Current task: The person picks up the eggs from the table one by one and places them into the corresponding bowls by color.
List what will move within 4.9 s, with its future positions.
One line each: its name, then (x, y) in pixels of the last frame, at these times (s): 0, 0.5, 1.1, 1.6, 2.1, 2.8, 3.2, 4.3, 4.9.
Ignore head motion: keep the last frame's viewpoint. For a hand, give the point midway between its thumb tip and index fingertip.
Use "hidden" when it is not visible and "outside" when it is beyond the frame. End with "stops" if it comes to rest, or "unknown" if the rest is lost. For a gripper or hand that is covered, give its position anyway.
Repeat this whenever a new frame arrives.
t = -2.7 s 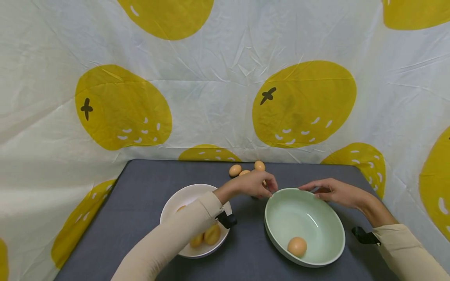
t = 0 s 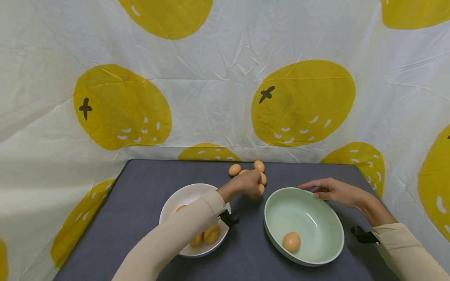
brown egg: (257, 190) (259, 188) (263, 191) (269, 195) (276, 201) (283, 211) (287, 218) (287, 229) (287, 230)
left hand: (260, 191) (265, 190) (270, 190) (277, 195) (284, 201) (291, 211) (295, 218) (294, 231) (293, 212)

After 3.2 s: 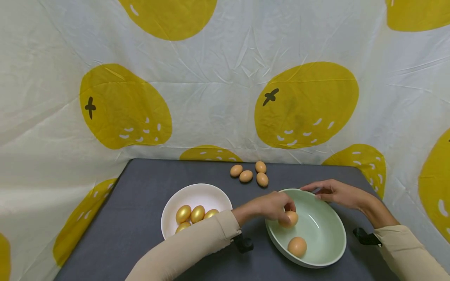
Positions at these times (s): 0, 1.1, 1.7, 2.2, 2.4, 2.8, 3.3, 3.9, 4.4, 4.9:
brown egg: (289, 219) (289, 231) stops
brown egg: (246, 176) (246, 176) (246, 176) hidden hidden hidden (246, 178) (248, 180) (247, 196) (247, 202)
left hand: (297, 220) (296, 232) (295, 213) (277, 191) (270, 183) (266, 179) (262, 175) (260, 176) (259, 194) (253, 199)

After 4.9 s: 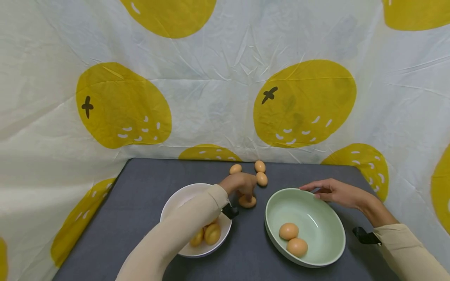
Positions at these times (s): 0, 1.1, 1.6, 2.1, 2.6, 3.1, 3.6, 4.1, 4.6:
brown egg: (247, 201) (255, 193) (261, 189) (267, 193) (276, 198) (286, 205) (290, 213) (292, 219) (288, 224)
left hand: (253, 198) (263, 193) (268, 189) (274, 194) (284, 199) (293, 207) (297, 215) (298, 220) (295, 225)

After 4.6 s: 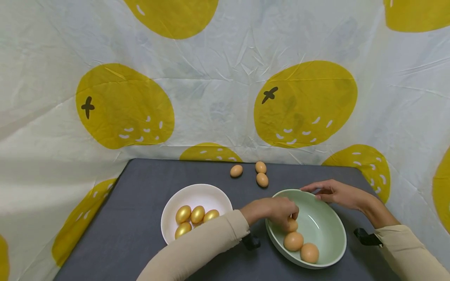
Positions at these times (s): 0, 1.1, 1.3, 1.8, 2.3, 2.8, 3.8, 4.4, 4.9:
brown egg: (236, 171) (236, 171) hidden hidden hidden (243, 178) (239, 186) (245, 183) (249, 182)
left hand: (296, 226) (283, 189) (274, 180) (259, 173) (251, 174) (253, 180) (243, 188) (252, 183) (256, 183)

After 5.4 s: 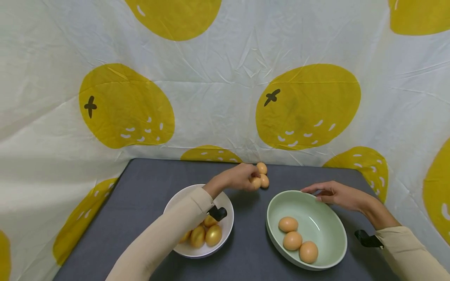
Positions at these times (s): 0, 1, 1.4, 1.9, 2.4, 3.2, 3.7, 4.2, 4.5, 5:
brown egg: (254, 183) (269, 191) (277, 199) (284, 211) (285, 223) (284, 229) (282, 232) stops
left hand: (259, 186) (277, 193) (285, 200) (292, 213) (292, 224) (292, 232) (293, 217) (283, 192) (276, 183) (274, 182)

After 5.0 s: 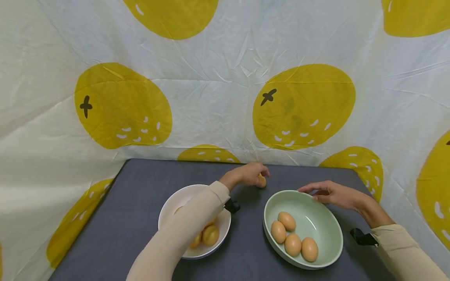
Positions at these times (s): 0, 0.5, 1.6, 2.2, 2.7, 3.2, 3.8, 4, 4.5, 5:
brown egg: (261, 181) (259, 182) (249, 190) (248, 192) (253, 185) (257, 182) (264, 187) (267, 190) (273, 195) (278, 203)
left hand: (271, 181) (267, 182) (251, 190) (253, 192) (261, 185) (265, 184) (271, 190) (275, 192) (282, 198) (286, 207)

